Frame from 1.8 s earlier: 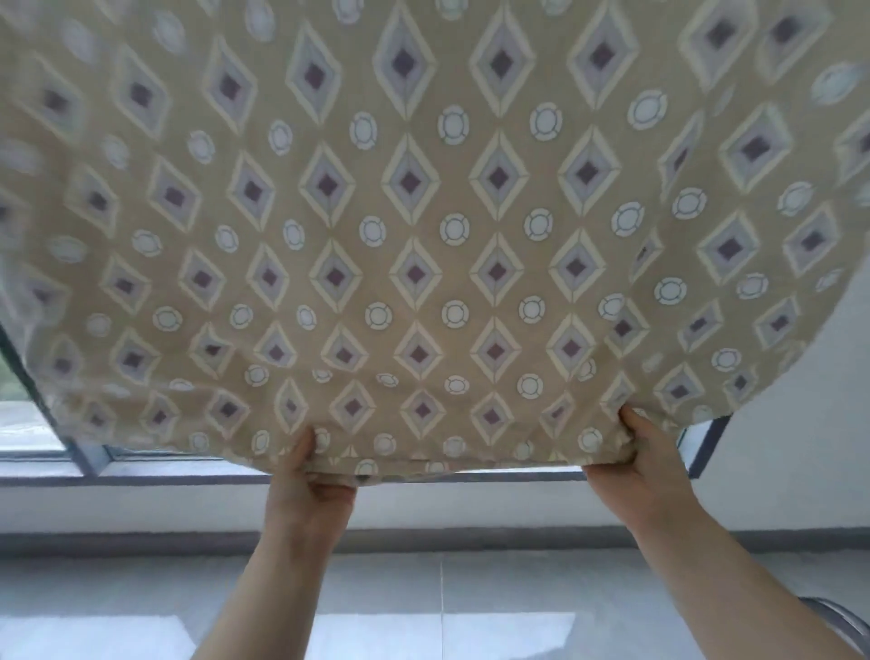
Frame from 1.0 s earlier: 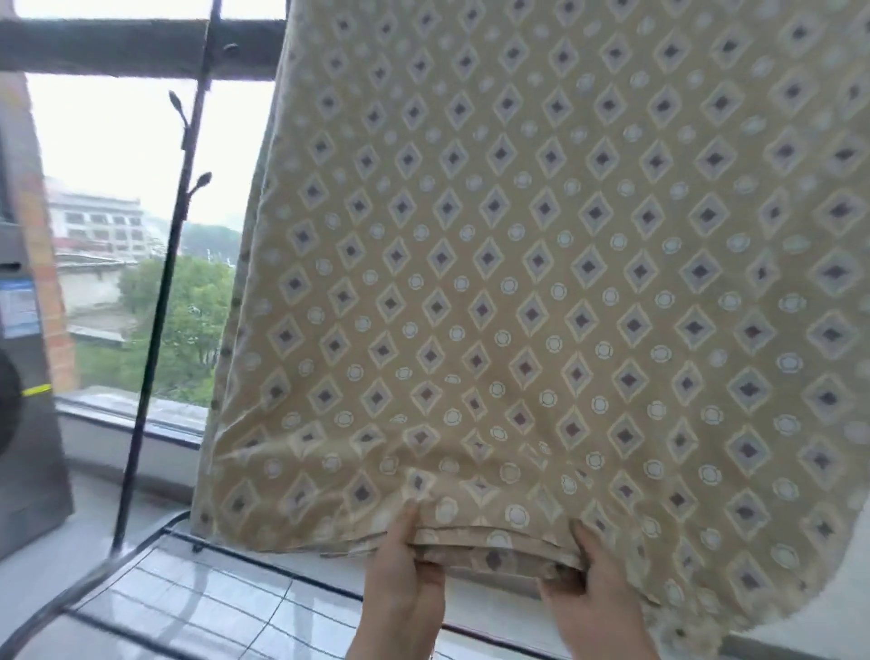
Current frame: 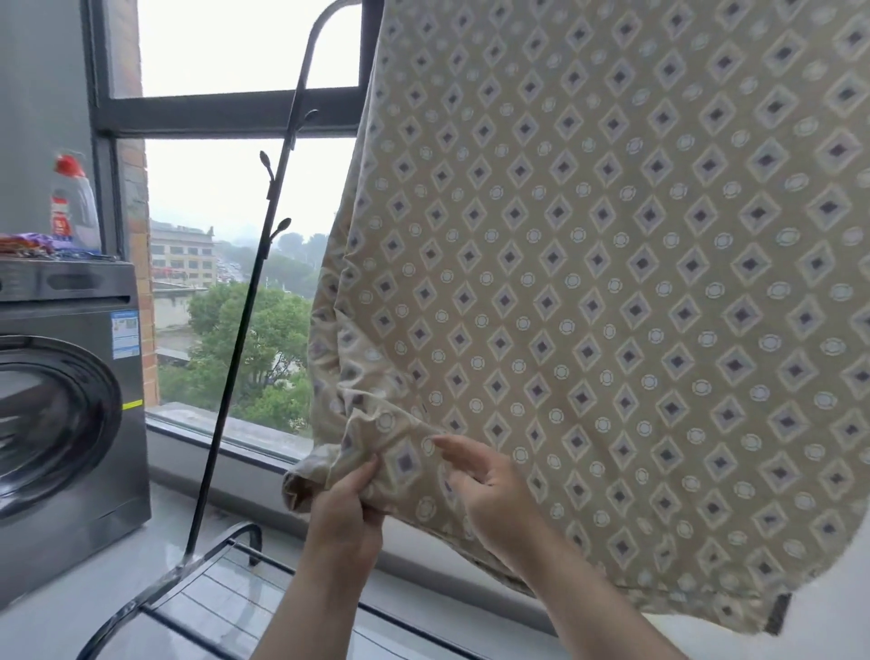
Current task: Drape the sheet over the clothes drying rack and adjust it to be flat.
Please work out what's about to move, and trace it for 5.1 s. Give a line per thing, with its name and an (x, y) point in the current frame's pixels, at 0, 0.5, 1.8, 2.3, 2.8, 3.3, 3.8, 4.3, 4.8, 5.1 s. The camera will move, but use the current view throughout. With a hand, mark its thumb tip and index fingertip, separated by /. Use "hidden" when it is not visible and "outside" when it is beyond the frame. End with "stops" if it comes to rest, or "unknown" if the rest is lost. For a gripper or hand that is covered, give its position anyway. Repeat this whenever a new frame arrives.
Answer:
beige diamond-patterned sheet: (598, 259) (553, 272) hidden (562, 280) (567, 283) (551, 280) (597, 290) (619, 268) (643, 265) (600, 266)
left hand: (380, 459)/(379, 432) (301, 403)/(291, 402) unknown
right hand: (447, 472)/(426, 441) (388, 468)/(362, 461) unknown

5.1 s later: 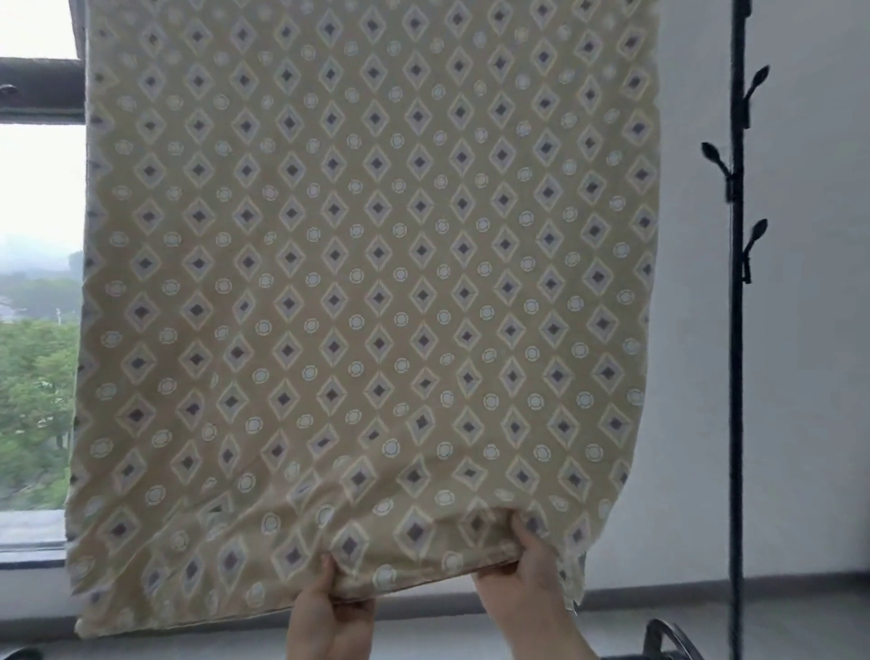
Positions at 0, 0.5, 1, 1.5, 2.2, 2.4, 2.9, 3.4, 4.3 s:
beige diamond-patterned sheet: (367, 259) (403, 281) (426, 295) (467, 323) (494, 339) (500, 342) (513, 342) (502, 338) (462, 344)
left hand: (334, 525)/(330, 522) (440, 521)/(426, 496) (477, 545)/(488, 527) (501, 540)/(484, 516) (547, 536)/(524, 514) (551, 535)/(551, 518) (573, 509)/(556, 485) (547, 522)/(518, 496) (531, 528)/(526, 520)
right hand: (503, 511)/(495, 498) (562, 509)/(552, 497) (573, 563)/(570, 550) (631, 546)/(613, 538) (616, 542)/(614, 528) (618, 539)/(619, 529) (646, 520)/(636, 508) (624, 542)/(613, 538) (640, 536)/(633, 530)

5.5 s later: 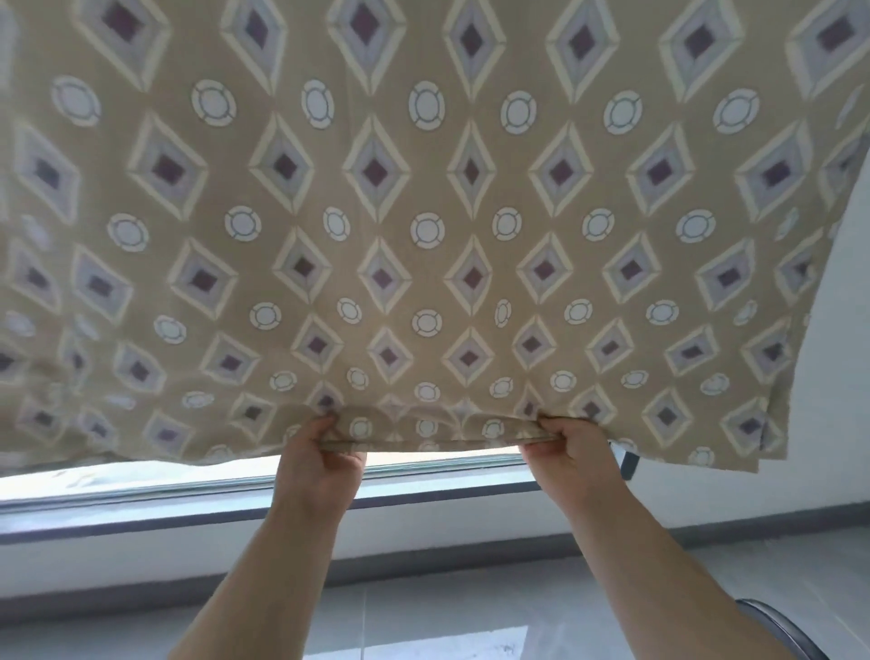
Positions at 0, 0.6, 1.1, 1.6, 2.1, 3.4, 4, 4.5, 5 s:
beige diamond-patterned sheet: (394, 150) (361, 173) (363, 155) (349, 166) (307, 184) (141, 178) (112, 164) (121, 150) (176, 154)
left hand: (351, 414)/(331, 398) (335, 430)/(318, 407) (349, 440)/(339, 423) (341, 441)/(335, 443) (271, 447)/(272, 440) outside outside outside outside
right hand: (528, 417)/(536, 384) (475, 405)/(477, 371) (497, 433)/(515, 401) (464, 417)/(468, 412) (377, 429)/(382, 419) (261, 463)/(275, 438) (34, 537)/(36, 525) (132, 509)/(142, 479) (46, 595)/(68, 555)

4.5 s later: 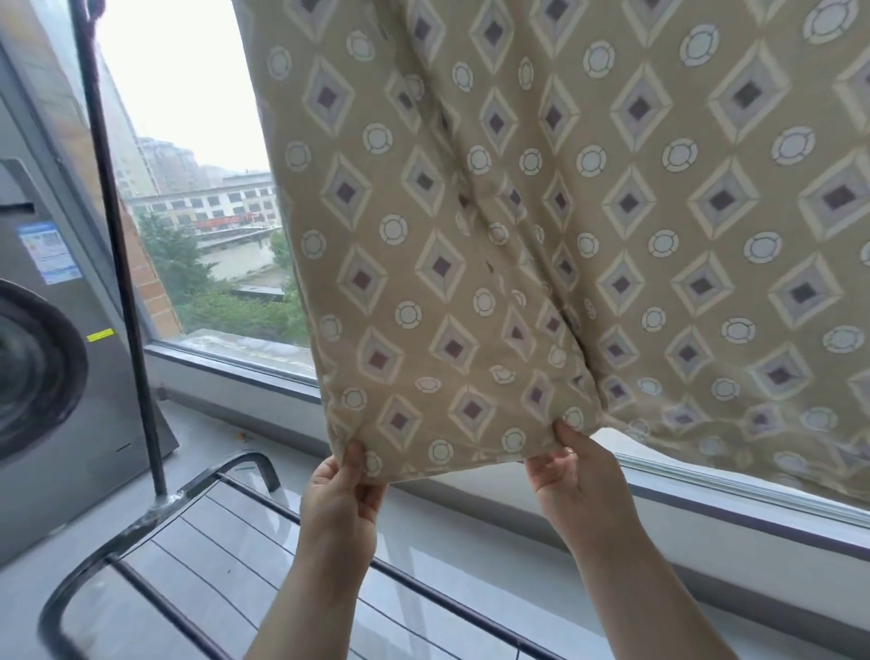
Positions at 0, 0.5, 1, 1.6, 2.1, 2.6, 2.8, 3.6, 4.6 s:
beige diamond-patterned sheet: (598, 177) (612, 176) (610, 182) (615, 99) (615, 99) (615, 99) (615, 99) hidden hidden
left hand: (359, 442)/(366, 439) (325, 437)/(332, 439) (408, 420)/(409, 433) (582, 264)/(614, 277) unknown
right hand: (543, 419)/(544, 403) (495, 453)/(497, 436) (517, 430)/(504, 430) (771, 260)/(742, 248) unknown

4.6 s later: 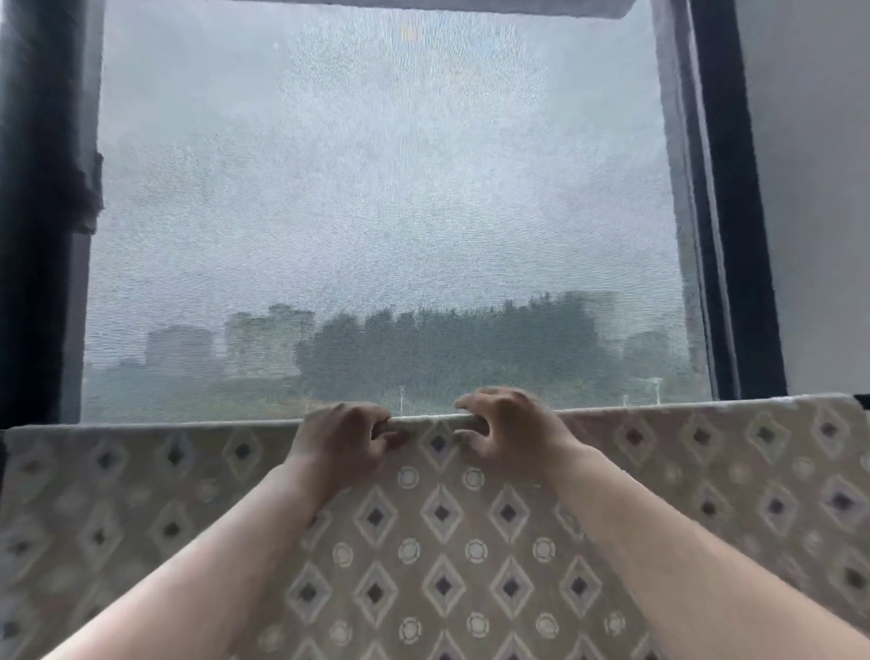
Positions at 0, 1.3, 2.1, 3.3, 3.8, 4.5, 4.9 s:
beige diamond-patterned sheet: (442, 572) (443, 572) (459, 574) (491, 653) outside stops
left hand: (404, 424)/(375, 431) (243, 441)/(226, 451) (64, 450)/(37, 460) (73, 488)/(75, 429) outside unknown
right hand: (457, 432)/(455, 412) (273, 427)/(280, 428) (243, 441)/(270, 437) (268, 506)/(283, 440) outside unknown

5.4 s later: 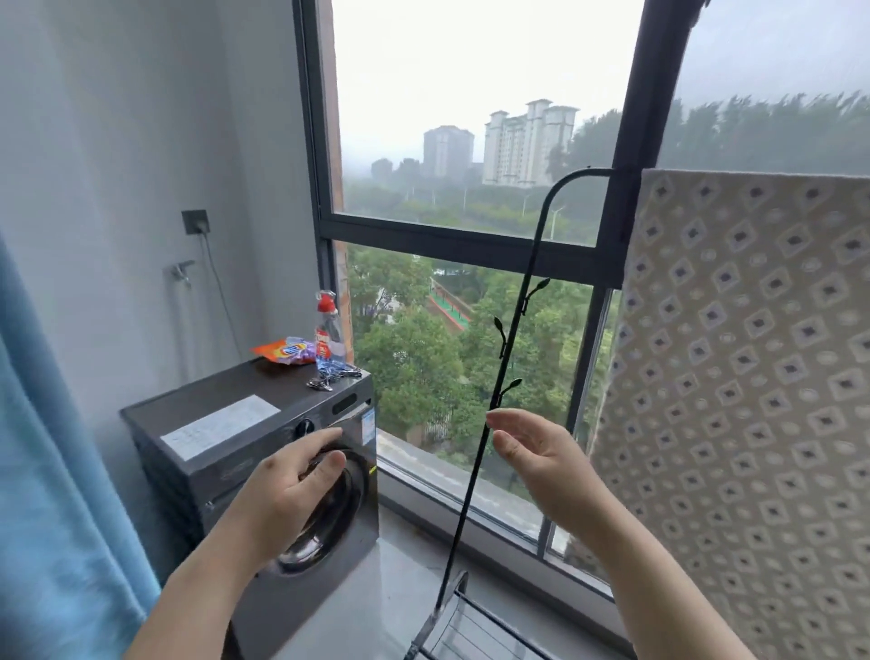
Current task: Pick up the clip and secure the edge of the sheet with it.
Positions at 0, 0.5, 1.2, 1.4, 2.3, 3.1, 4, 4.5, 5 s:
metal clothes clip: (319, 385) (319, 385) (319, 385) (319, 385) (319, 385) (321, 385) (322, 340) (364, 331) (461, 344)
metal clothes clip: (330, 376) (330, 376) (330, 376) (330, 376) (330, 376) (327, 375) (349, 337) (383, 324) (488, 356)
left hand: (346, 453)/(352, 431) (321, 385)/(318, 379) (290, 343)/(293, 336) (304, 339)/(307, 332) (318, 347)/(320, 344) (317, 377)/(319, 380) (314, 329)/(323, 329) (365, 321)/(364, 312) (456, 342)/(462, 322)
right hand: (489, 433)/(481, 411) (422, 381)/(414, 368) (359, 342)/(353, 330) (368, 337)/(362, 328) (353, 348)/(349, 349) (337, 376)/(339, 381) (354, 337)/(350, 331) (388, 313)/(399, 319) (495, 374)/(509, 362)

